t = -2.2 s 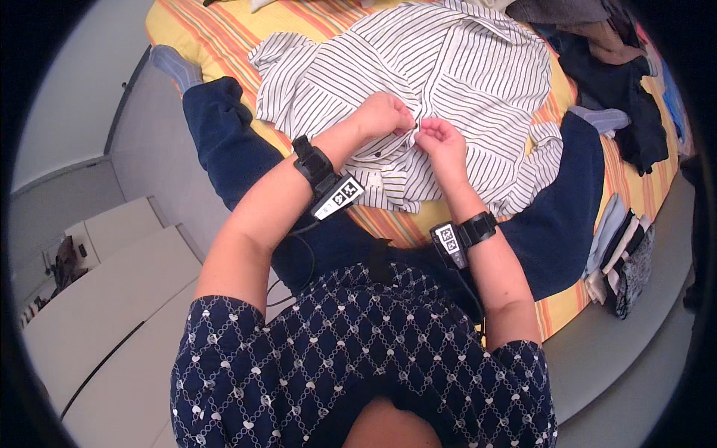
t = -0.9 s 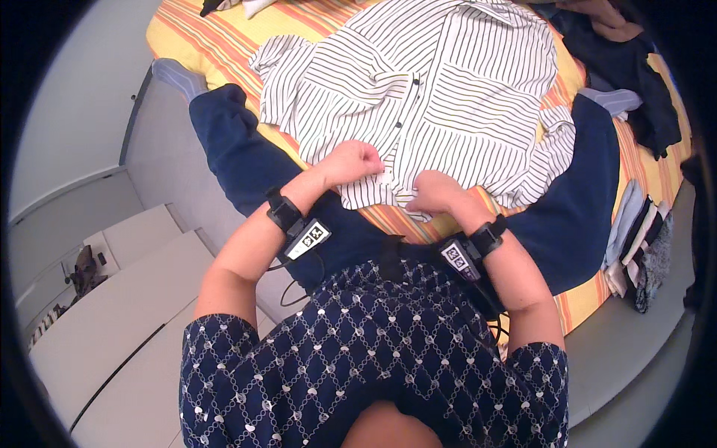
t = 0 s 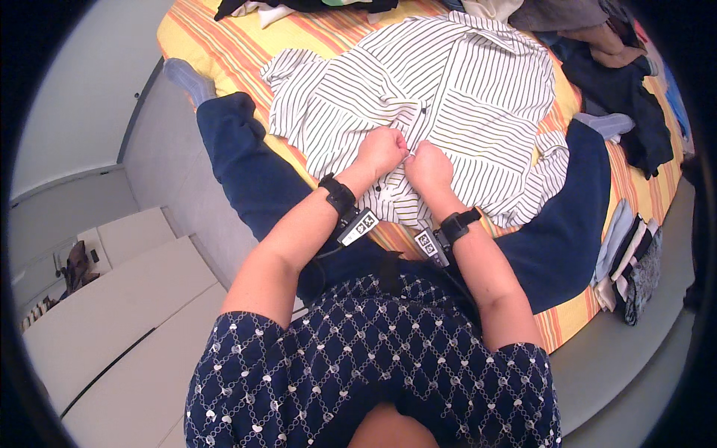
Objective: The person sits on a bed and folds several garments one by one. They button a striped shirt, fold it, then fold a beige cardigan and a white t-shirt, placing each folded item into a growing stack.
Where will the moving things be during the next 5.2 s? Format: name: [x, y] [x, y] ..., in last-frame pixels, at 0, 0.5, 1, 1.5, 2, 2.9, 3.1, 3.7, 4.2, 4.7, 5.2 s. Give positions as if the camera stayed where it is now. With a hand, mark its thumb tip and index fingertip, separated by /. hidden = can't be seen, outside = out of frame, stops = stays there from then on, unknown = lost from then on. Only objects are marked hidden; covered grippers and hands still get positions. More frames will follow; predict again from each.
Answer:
left hand: [403, 152]/[399, 149] [407, 154]/[403, 154] [409, 155]/[405, 152] [413, 153]/[410, 152] [414, 153]/[409, 152] [411, 123]/[410, 119] [413, 120]/[413, 117] [415, 128]/[413, 126] [428, 125]/[428, 123] [427, 123]/[426, 122] [427, 120]/[423, 118]
right hand: [411, 159]/[420, 158] [420, 157]/[420, 154] [421, 157]/[422, 155] [420, 157]/[420, 156] [414, 159]/[416, 159] [440, 120]/[445, 124] [427, 125]/[437, 128] [432, 133]/[439, 131] [438, 130]/[441, 128] stops

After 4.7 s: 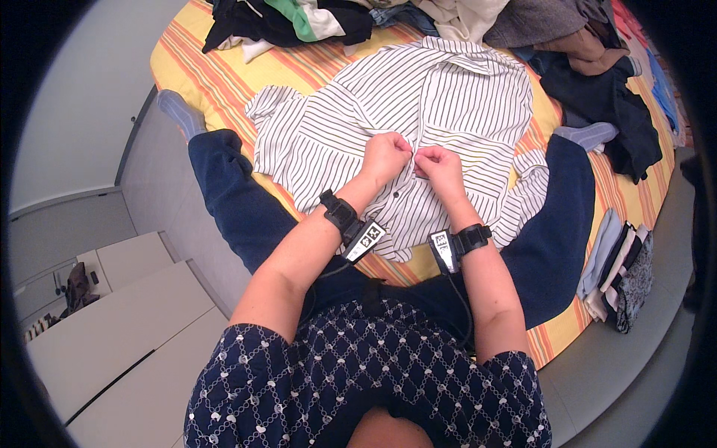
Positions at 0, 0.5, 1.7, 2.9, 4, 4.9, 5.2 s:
white striped button-up shirt: [410, 140] [409, 140] [413, 146] [425, 146] [429, 146] stops
left hand: [406, 153]/[405, 152] [405, 150]/[401, 148] [371, 103]/[372, 91] [419, 110]/[417, 109] [427, 120]/[426, 115] [440, 116]/[438, 118] [444, 113]/[441, 115]
right hand: [416, 157]/[415, 156] [413, 157]/[415, 156] [441, 117]/[449, 125] [449, 126]/[456, 135] [449, 121]/[447, 128] stops

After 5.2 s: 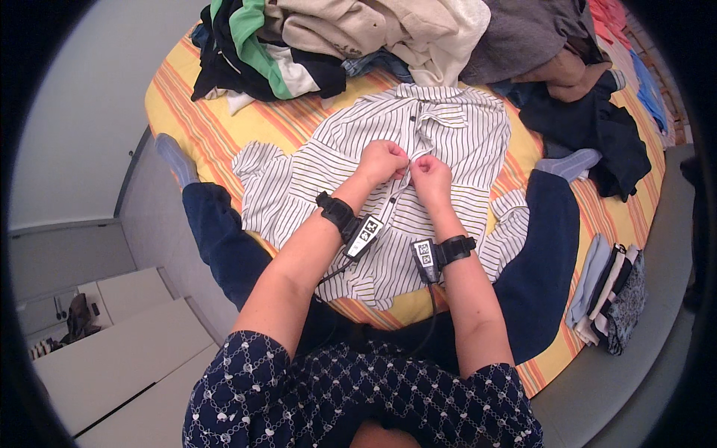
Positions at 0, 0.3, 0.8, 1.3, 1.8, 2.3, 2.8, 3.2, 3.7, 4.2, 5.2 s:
white striped button-up shirt: [397, 193] [398, 192] [402, 187] [402, 186] [398, 190] [392, 196] [386, 199] [388, 192] [382, 202] [385, 202] [392, 218]
left hand: [407, 160]/[405, 162] [408, 160]/[407, 162] [407, 161]/[406, 162] [402, 160]/[399, 155] [351, 133]/[348, 119] [315, 299]/[315, 285] [313, 262]/[310, 250] [315, 256]/[315, 249] [289, 248]/[309, 239] [312, 261]/[300, 255] [360, 330]/[371, 329]
right hand: [412, 166]/[414, 168] [414, 164]/[414, 166] [408, 165]/[410, 166] [405, 165]/[406, 168] [453, 161]/[449, 161] [469, 286]/[472, 267] [460, 241]/[457, 227] [393, 277]/[389, 268] [414, 282]/[401, 260] [399, 298]/[409, 294] [616, 298]/[621, 294]

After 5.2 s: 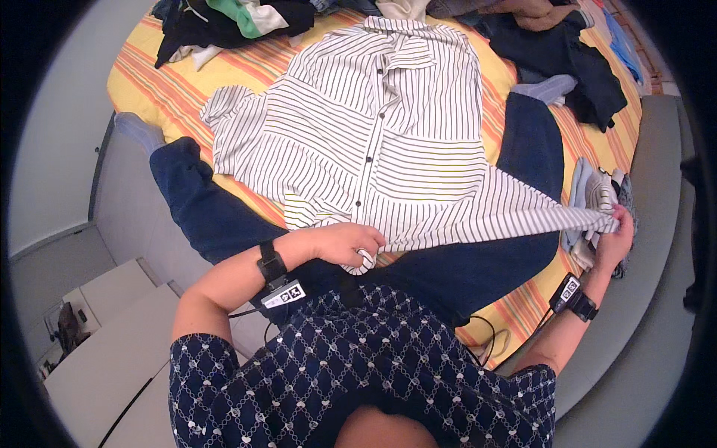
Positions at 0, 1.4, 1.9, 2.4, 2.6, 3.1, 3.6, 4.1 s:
white striped button-up shirt: [375, 146] [380, 126] [380, 118] [380, 108] stops
beige cardigan: [392, 8] [392, 8] [392, 8] outside outside outside stops
white t-shirt: [417, 8] [417, 8] outside outside outside outside stops
left hand: [358, 262]/[369, 260] [315, 25]/[315, 26] [335, 20]/[326, 25] outside outside [356, 21]/[367, 5] [322, 58]/[328, 47] [381, 53]/[386, 45]
right hand: [609, 213]/[614, 210] [466, 40]/[466, 39] outside unknown

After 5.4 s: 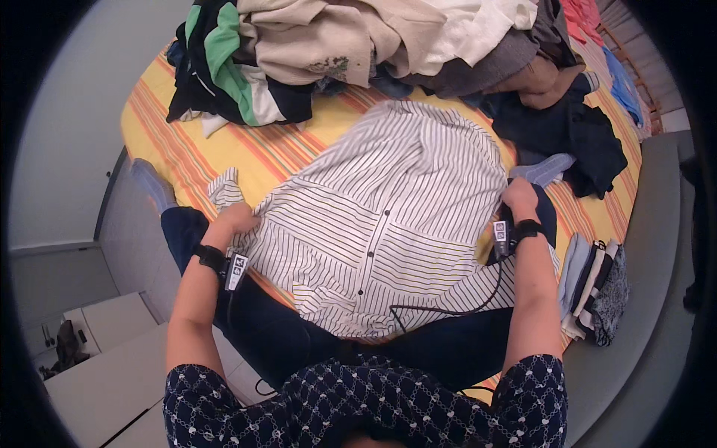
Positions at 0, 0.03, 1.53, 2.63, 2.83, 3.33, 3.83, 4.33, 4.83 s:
white striped button-up shirt: [383, 224] [382, 224] [384, 211] [375, 235] [382, 225] [389, 219] [388, 217] [375, 228] [368, 225]
left hand: [265, 219]/[252, 216] [262, 220]/[249, 216] [367, 240]/[374, 224] [322, 315]/[302, 312] [327, 308]/[310, 307] [330, 309]/[339, 301] [325, 328]/[329, 323] [217, 205]/[223, 209] [205, 178]/[203, 174]
right hand: [501, 183]/[507, 180] [504, 184]/[510, 180] [421, 123]/[425, 109] [429, 198]/[428, 186] [386, 287]/[388, 271] [366, 316]/[366, 311] [359, 334]/[357, 330] [375, 235]/[370, 223] [399, 195]/[393, 180]

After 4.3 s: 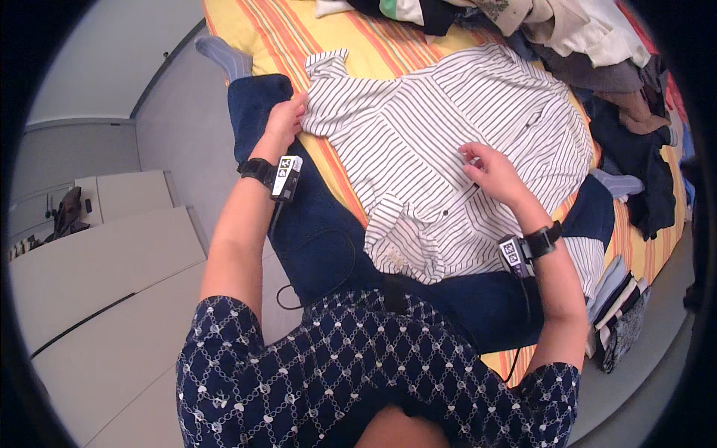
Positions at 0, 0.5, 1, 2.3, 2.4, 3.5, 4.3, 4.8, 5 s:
white striped button-up shirt: [462, 168] [467, 156] [475, 155] [480, 153] [479, 153] [477, 147] [478, 142] [470, 148] [477, 146]
left hand: [303, 93]/[307, 100] [308, 56]/[306, 53] [369, 75]/[359, 72] [496, 178]/[521, 158] [500, 172]/[524, 152] [499, 45]/[506, 43] [497, 43]/[495, 42] [460, 24]/[462, 20] [483, 43]/[485, 37]
right hand: [467, 170]/[465, 158] [497, 143]/[496, 127] [459, 52]/[453, 47] [590, 158]/[591, 158] [596, 159]/[596, 159] [578, 108]/[577, 105] [533, 84]/[529, 69] [566, 138]/[567, 133] [561, 129]/[562, 124]

